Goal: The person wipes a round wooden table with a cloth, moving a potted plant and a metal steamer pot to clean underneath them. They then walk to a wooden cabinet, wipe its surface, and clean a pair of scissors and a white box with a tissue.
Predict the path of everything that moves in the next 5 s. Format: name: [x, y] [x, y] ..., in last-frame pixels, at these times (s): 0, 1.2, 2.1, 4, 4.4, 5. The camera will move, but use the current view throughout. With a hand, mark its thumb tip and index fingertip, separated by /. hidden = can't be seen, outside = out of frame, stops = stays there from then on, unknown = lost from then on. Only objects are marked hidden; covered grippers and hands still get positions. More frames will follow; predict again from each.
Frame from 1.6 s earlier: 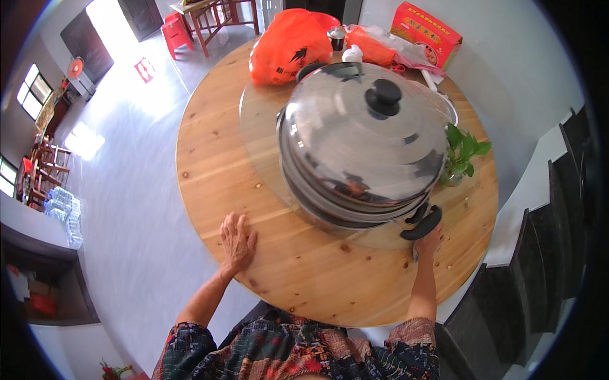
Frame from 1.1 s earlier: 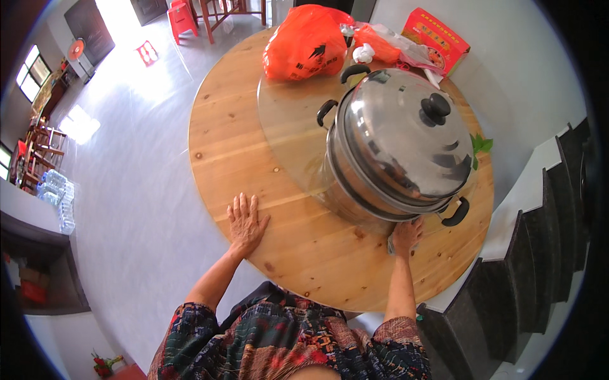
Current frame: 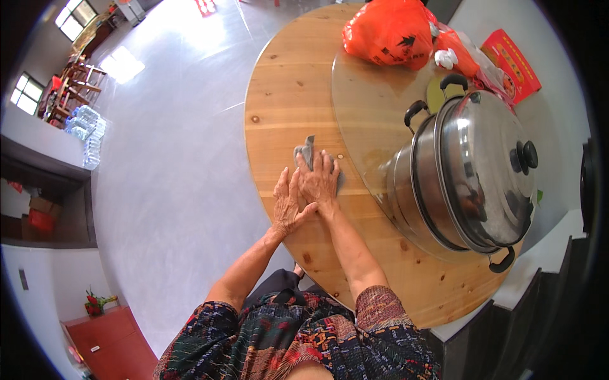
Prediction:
grey cleaning cloth: [310, 160] [455, 283] [345, 170] [313, 108] [317, 101] [259, 94]
left hand: [318, 204]/[296, 171] [287, 192]/[269, 167] [310, 223]/[293, 193] [242, 172]/[250, 177] [236, 153]/[246, 162] [243, 95]/[256, 109]
right hand: [301, 176]/[303, 157] [445, 275]/[457, 275] [324, 177]/[340, 159] [304, 119]/[307, 103] [308, 112]/[311, 97] [250, 106]/[250, 98]

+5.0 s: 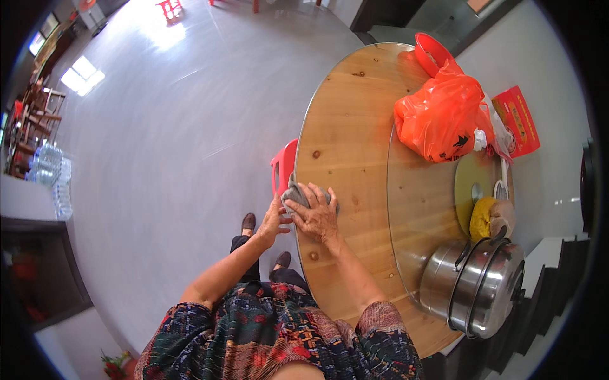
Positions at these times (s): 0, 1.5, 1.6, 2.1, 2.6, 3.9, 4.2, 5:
grey cleaning cloth: [302, 198] [377, 296] [369, 317] [356, 187] [305, 236] [376, 267] [362, 195] [368, 101]
left hand: [278, 194]/[286, 198] [315, 163]/[303, 134] [316, 164]/[305, 134] [316, 153]/[303, 130] [314, 153]/[302, 122] [308, 161]/[313, 142] [308, 175]/[316, 150] [290, 190]/[312, 160]
right hand: [293, 215]/[290, 202] [366, 286]/[382, 290] [368, 304]/[380, 312] [338, 182]/[357, 179] [284, 245]/[300, 229] [361, 257]/[382, 258] [348, 186]/[370, 184] [354, 104]/[362, 94]

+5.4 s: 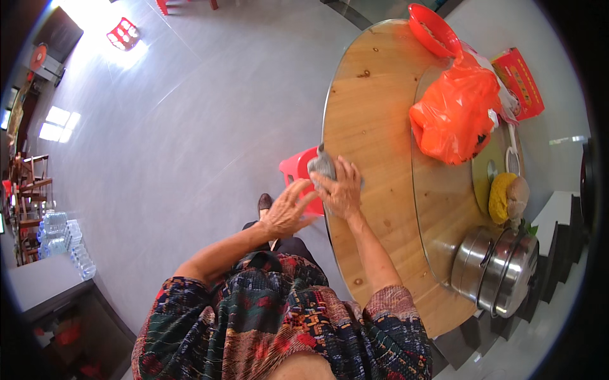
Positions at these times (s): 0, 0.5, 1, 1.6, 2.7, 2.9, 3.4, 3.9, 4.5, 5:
grey cleaning cloth: [324, 171] [352, 279] [378, 165] [395, 87] [401, 264] [397, 310] [379, 297] [345, 240] [385, 318] [415, 333]
left hand: [315, 217]/[316, 189] [300, 207]/[299, 185] [329, 131]/[319, 113] [342, 114]/[324, 98] [337, 118]/[337, 90] [346, 169]/[359, 145] [350, 216]/[369, 199] [352, 219]/[368, 201] [358, 239]/[381, 221] [384, 295]/[404, 286]
right hand: [321, 188]/[316, 175] [341, 291]/[343, 277] [365, 174]/[374, 159] [382, 87]/[393, 80] [390, 261]/[405, 260] [390, 302]/[402, 305] [369, 283]/[386, 291] [324, 241]/[346, 237] [381, 305]/[392, 320] [418, 325]/[421, 336]

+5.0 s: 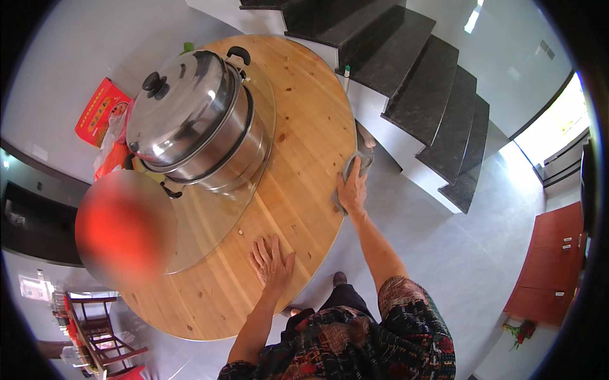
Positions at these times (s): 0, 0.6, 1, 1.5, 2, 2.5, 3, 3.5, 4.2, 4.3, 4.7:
grey cleaning cloth: [355, 171] [342, 187] [316, 247] [277, 309] [282, 267] [409, 338] [414, 348] [474, 322] [492, 301] [504, 292] [528, 284]
left hand: [292, 255]/[275, 236] [287, 255]/[270, 237] [288, 247]/[269, 229] [293, 241]/[272, 219] [281, 227]/[267, 212] [275, 231]/[256, 215] [300, 206]/[282, 191] [381, 167]/[375, 149] [503, 292]/[500, 286] [511, 294]/[507, 284] [531, 285]/[533, 281]
right hand: [339, 175]/[360, 157] [343, 172]/[349, 175] [320, 232]/[328, 227] [274, 297]/[273, 296] [283, 286]/[276, 273] [411, 331]/[410, 332] [423, 344]/[423, 342] [481, 324]/[479, 315] [497, 297]/[498, 298] [504, 288]/[509, 290] [527, 283]/[527, 287]

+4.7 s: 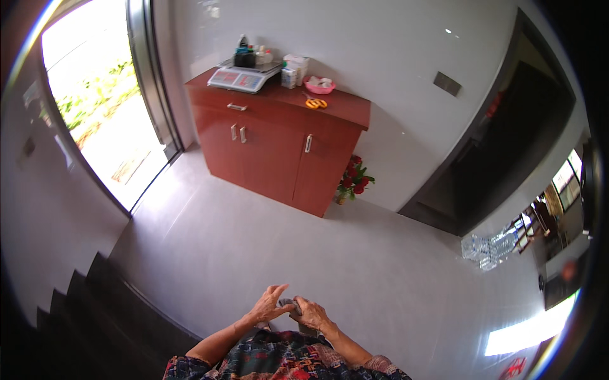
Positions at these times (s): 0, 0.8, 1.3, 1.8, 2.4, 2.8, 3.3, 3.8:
grey cleaning cloth: [290, 307] [324, 307] [320, 363] outside outside outside [397, 340] [381, 263]
left hand: [293, 307]/[286, 286] [340, 304]/[341, 303] [331, 355]/[332, 350] outside outside outside [385, 346]/[394, 339] [377, 264]/[377, 256]
right hand: [288, 314]/[294, 299] [324, 307]/[342, 292] [260, 374]/[261, 376] outside outside outside outside [383, 331]/[386, 326]

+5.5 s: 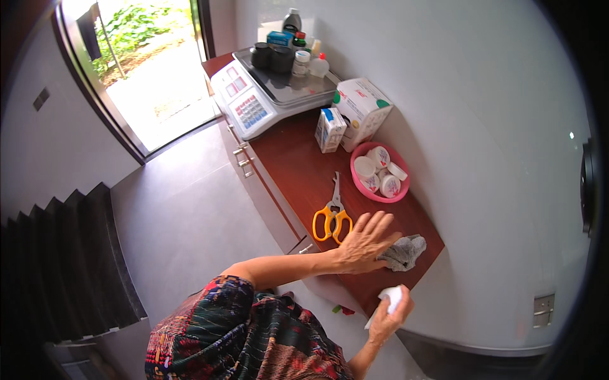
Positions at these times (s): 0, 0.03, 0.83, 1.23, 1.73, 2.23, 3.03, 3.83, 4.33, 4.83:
grey cleaning cloth: [404, 253] [404, 253] [404, 253] [404, 253] [404, 253] [404, 253] [407, 206] [360, 290] [293, 161] [241, 119]
crumpled white tissue: [389, 300] [386, 294] [353, 261] [358, 255] [370, 260] [360, 228] [351, 243] [397, 225] [383, 218] [383, 218]
yellow-handled scissors: [334, 213] [334, 213] [321, 201] [311, 207] [330, 204] [330, 199] [326, 203] stops
left hand: [384, 264]/[399, 233] [378, 260]/[391, 230] [323, 230]/[331, 217] [296, 233]/[309, 228] [313, 227]/[328, 220] [319, 237]/[342, 218] [349, 265]/[356, 250] [401, 250]/[409, 237] [268, 135]/[264, 114] [228, 114]/[226, 95]
right hand: [386, 299]/[403, 287] [381, 295]/[397, 280] [347, 260]/[361, 243] [353, 253]/[369, 244] [371, 254]/[382, 254] [356, 231]/[371, 217] [386, 215]/[406, 200] [344, 300]/[358, 293] [284, 180]/[301, 159] [230, 130]/[247, 121]

